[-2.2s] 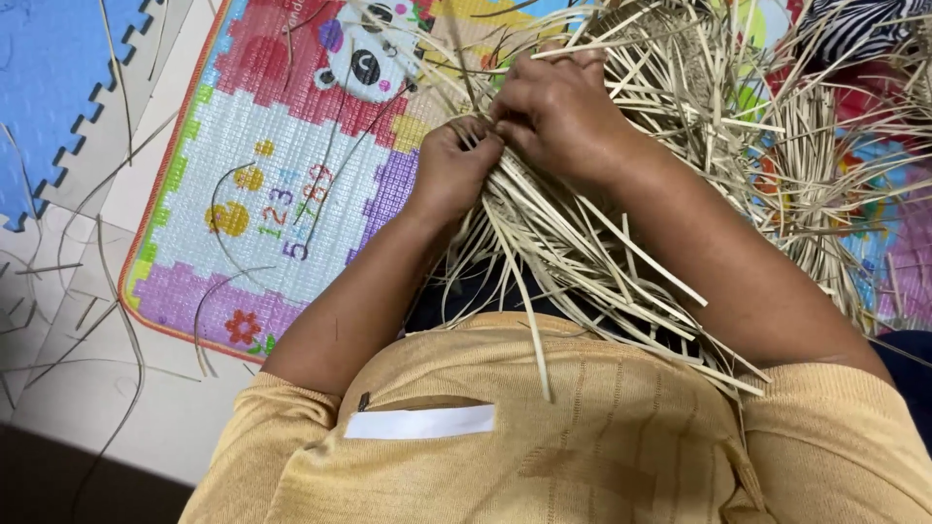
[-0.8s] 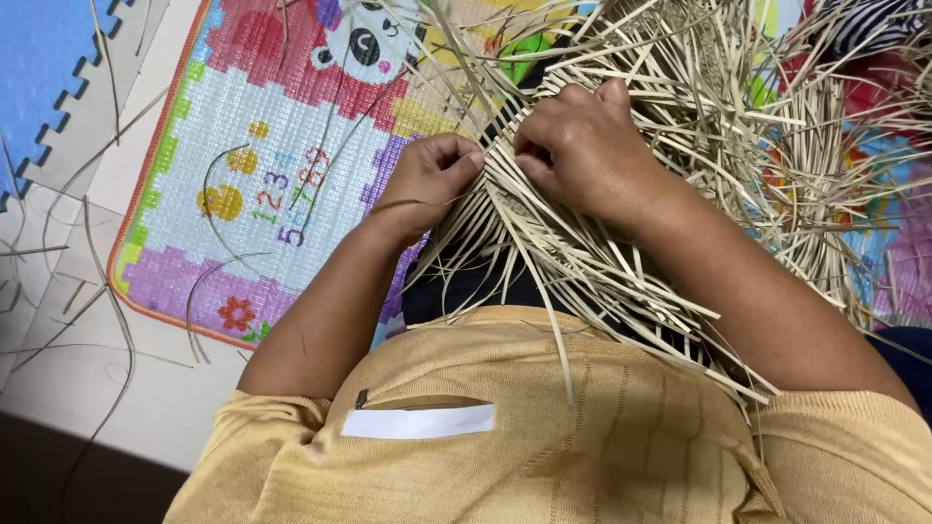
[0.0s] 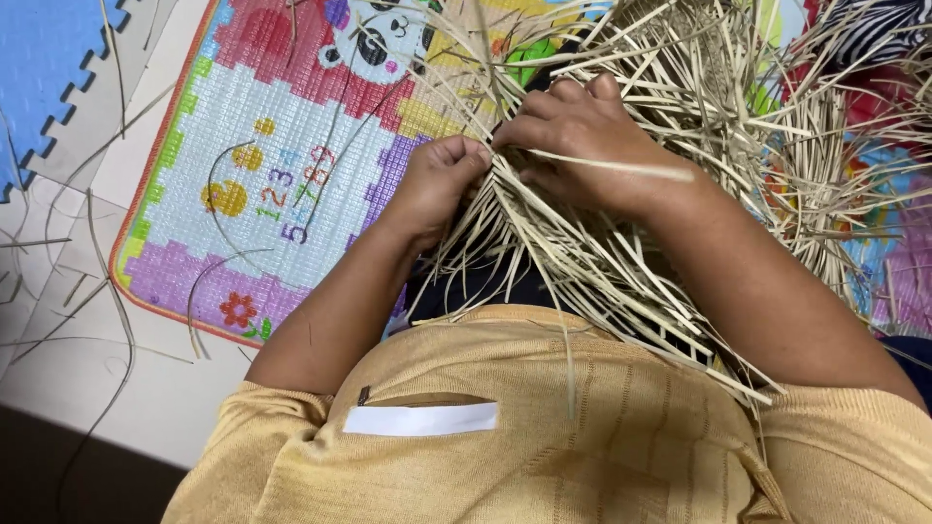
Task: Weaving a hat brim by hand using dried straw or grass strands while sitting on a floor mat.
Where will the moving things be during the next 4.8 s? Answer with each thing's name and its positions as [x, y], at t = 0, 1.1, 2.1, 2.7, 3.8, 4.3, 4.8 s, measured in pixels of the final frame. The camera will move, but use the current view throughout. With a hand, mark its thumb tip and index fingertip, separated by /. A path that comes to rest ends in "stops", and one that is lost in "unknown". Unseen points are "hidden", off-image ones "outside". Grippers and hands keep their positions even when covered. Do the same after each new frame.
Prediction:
partly woven straw hat: [612, 153] [614, 151] [614, 153] [618, 153] [621, 155] [634, 159] [638, 159]
single straw strand: hidden hidden hidden hidden hidden [613, 195] [655, 187]
left hand: [485, 160]/[488, 167] [490, 159]/[494, 167] [497, 141]/[493, 160] [498, 146]/[494, 160] [486, 130]/[475, 133] [595, 196]/[592, 194] [583, 186]/[578, 193]
right hand: [528, 187]/[510, 156] [522, 182]/[496, 167] [514, 168]/[498, 166] [517, 207]/[535, 202] [579, 190]/[580, 191] [637, 211]/[636, 222] [731, 204]/[718, 188]

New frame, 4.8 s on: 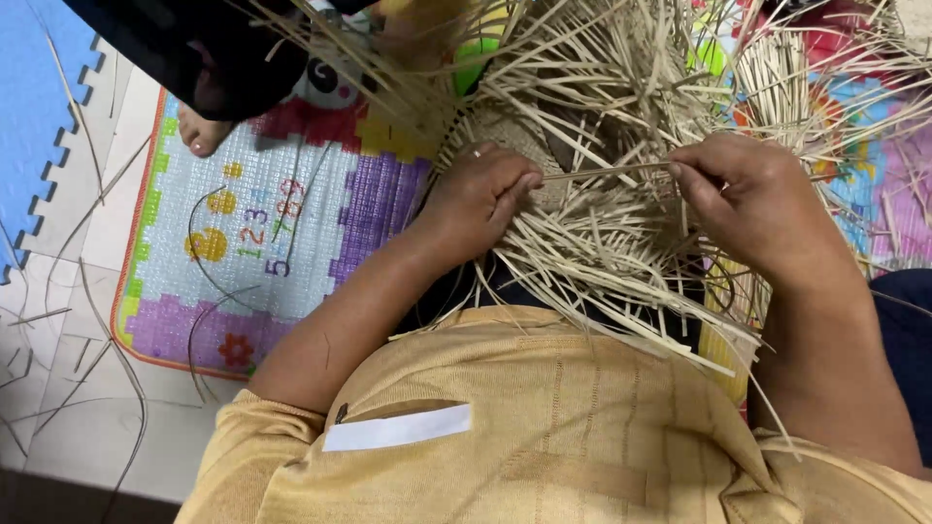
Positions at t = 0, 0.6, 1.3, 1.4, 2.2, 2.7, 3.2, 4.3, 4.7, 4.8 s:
partly woven straw hat: [582, 148] [592, 156] [564, 156] [563, 151] [558, 166] [552, 159] [571, 153] [570, 145] stops
single straw strand: [606, 172] [615, 166] [552, 178] [535, 179] [427, 186] [451, 149] [471, 115] hidden hidden hidden
left hand: [534, 184]/[532, 191] [534, 181]/[529, 182] [547, 212]/[566, 185] [523, 193]/[528, 170] [365, 248]/[365, 257] [424, 174]/[415, 159] [447, 164]/[440, 180] [453, 156]/[450, 171] stops
right hand: [684, 176]/[669, 162] [708, 165]/[693, 151] [608, 174]/[557, 142] [537, 211]/[506, 154] [507, 115]/[500, 125] [500, 132]/[504, 143] [522, 63]/[523, 77] [504, 172]/[502, 165] [497, 161]/[506, 156] [488, 153]/[505, 156]

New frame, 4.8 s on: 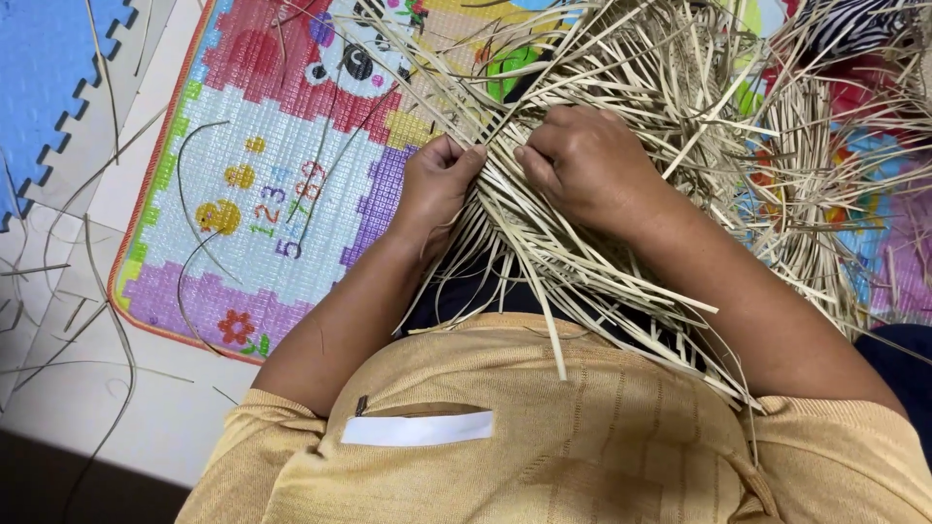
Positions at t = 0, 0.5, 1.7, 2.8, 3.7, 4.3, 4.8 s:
left hand: [482, 151]/[477, 166] [482, 151]/[473, 168] [476, 156]/[477, 165] [486, 149]/[487, 154] [472, 132]/[465, 164] [478, 164]/[480, 170] [478, 161]/[486, 160]
right hand: [526, 156]/[541, 162] [523, 157]/[526, 153] [489, 154]/[487, 153] [501, 154]/[519, 152] [506, 162]/[513, 167] [483, 165]/[481, 158] [511, 170]/[499, 169]

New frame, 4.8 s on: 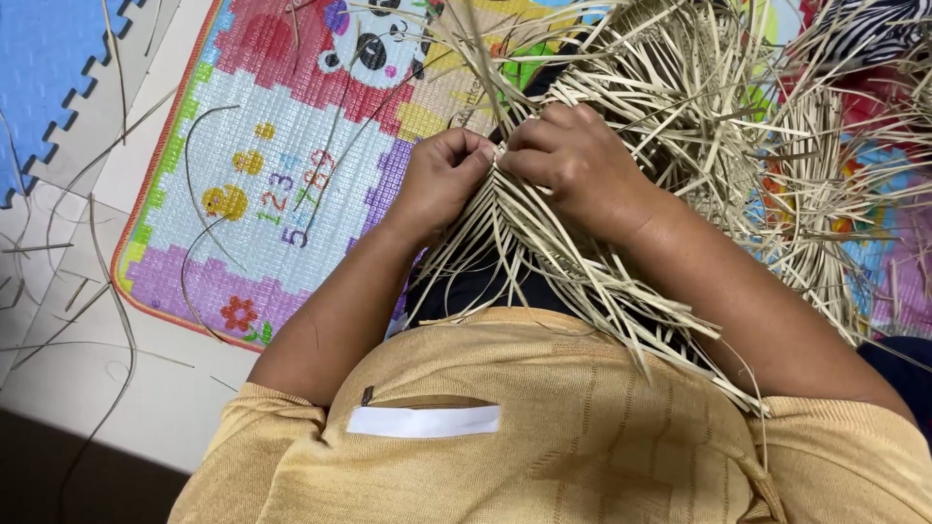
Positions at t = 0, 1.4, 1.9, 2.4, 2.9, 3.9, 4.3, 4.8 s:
partly woven straw hat: [615, 148] [619, 159] [625, 160] [638, 165] [634, 168] [621, 171] [612, 164] [611, 162]
left hand: [488, 159]/[496, 158] [521, 134]/[482, 124] [522, 131]/[505, 126] [534, 169]/[523, 178] [508, 132]/[503, 150] [494, 191]/[492, 192] [486, 184]/[493, 192] [491, 188]/[500, 192]
right hand: [521, 169]/[509, 168] [560, 130]/[557, 115] [554, 131]/[554, 130] [552, 175]/[553, 161] [453, 247]/[434, 230] [508, 185]/[471, 174] [528, 181]/[541, 177] [497, 178]/[505, 175]

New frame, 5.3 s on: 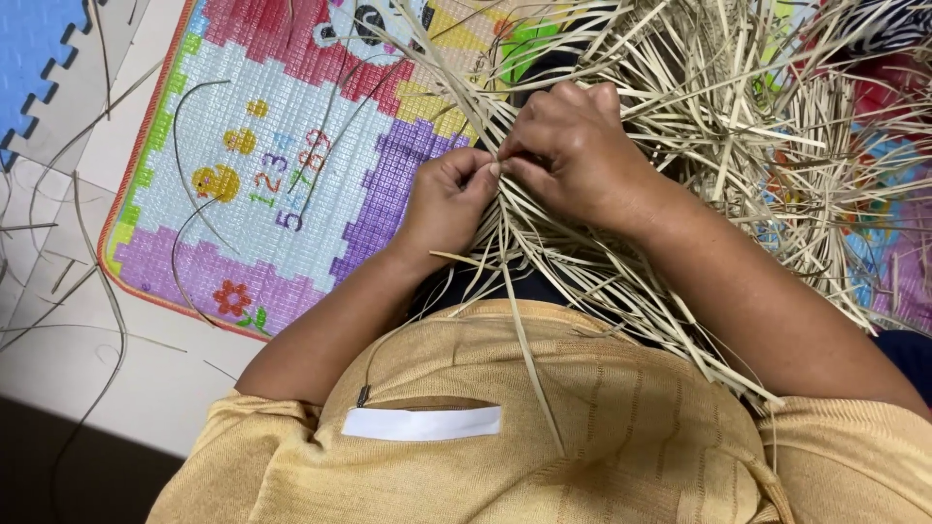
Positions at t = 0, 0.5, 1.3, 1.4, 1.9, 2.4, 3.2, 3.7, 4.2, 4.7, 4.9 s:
partly woven straw hat: [626, 148] [625, 150] [613, 161] [611, 161] [619, 164] [628, 162] [626, 168] [624, 161] stops
left hand: [498, 172]/[502, 184] [494, 167]/[500, 177] [490, 164]/[485, 190] [489, 165]/[496, 173] [488, 161]/[493, 170] [493, 158]/[490, 170] [493, 163]/[501, 162] [497, 161]/[490, 172] [498, 156]/[491, 179] [505, 159]/[493, 177] [501, 159]/[498, 165]
right hand: [510, 168]/[515, 169] [512, 178]/[513, 176] [489, 59]/[476, 45] [507, 106]/[508, 113] [498, 160]/[505, 152] [518, 166]/[517, 147] [520, 127]/[511, 127] [555, 156]/[558, 149] [527, 156]/[524, 119] [504, 160]/[512, 147] [517, 160]/[523, 171]

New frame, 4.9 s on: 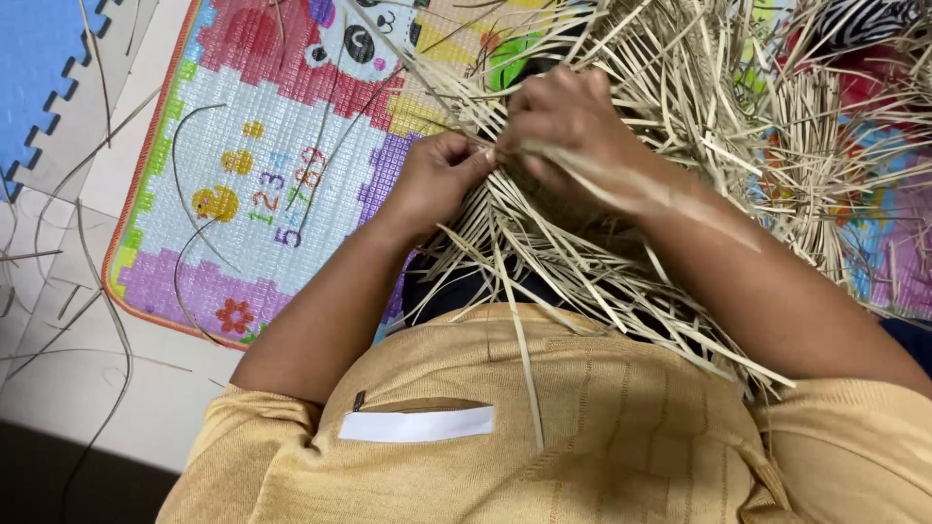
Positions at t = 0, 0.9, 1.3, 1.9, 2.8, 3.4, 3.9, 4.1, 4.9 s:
left hand: [491, 160]/[489, 166] [499, 147]/[478, 165] [487, 151]/[489, 154] [485, 146]/[496, 150] [502, 145]/[499, 148] [501, 142]/[502, 136] [504, 133]/[505, 137] [503, 138]/[481, 125] [505, 137]/[509, 133]
right hand: [505, 158]/[512, 170] [498, 137]/[497, 126] [496, 140]/[492, 135] [482, 108]/[478, 107] [517, 148]/[498, 137] [507, 123]/[505, 110] [533, 157]/[516, 153] [493, 116]/[493, 114] [507, 109]/[499, 99]

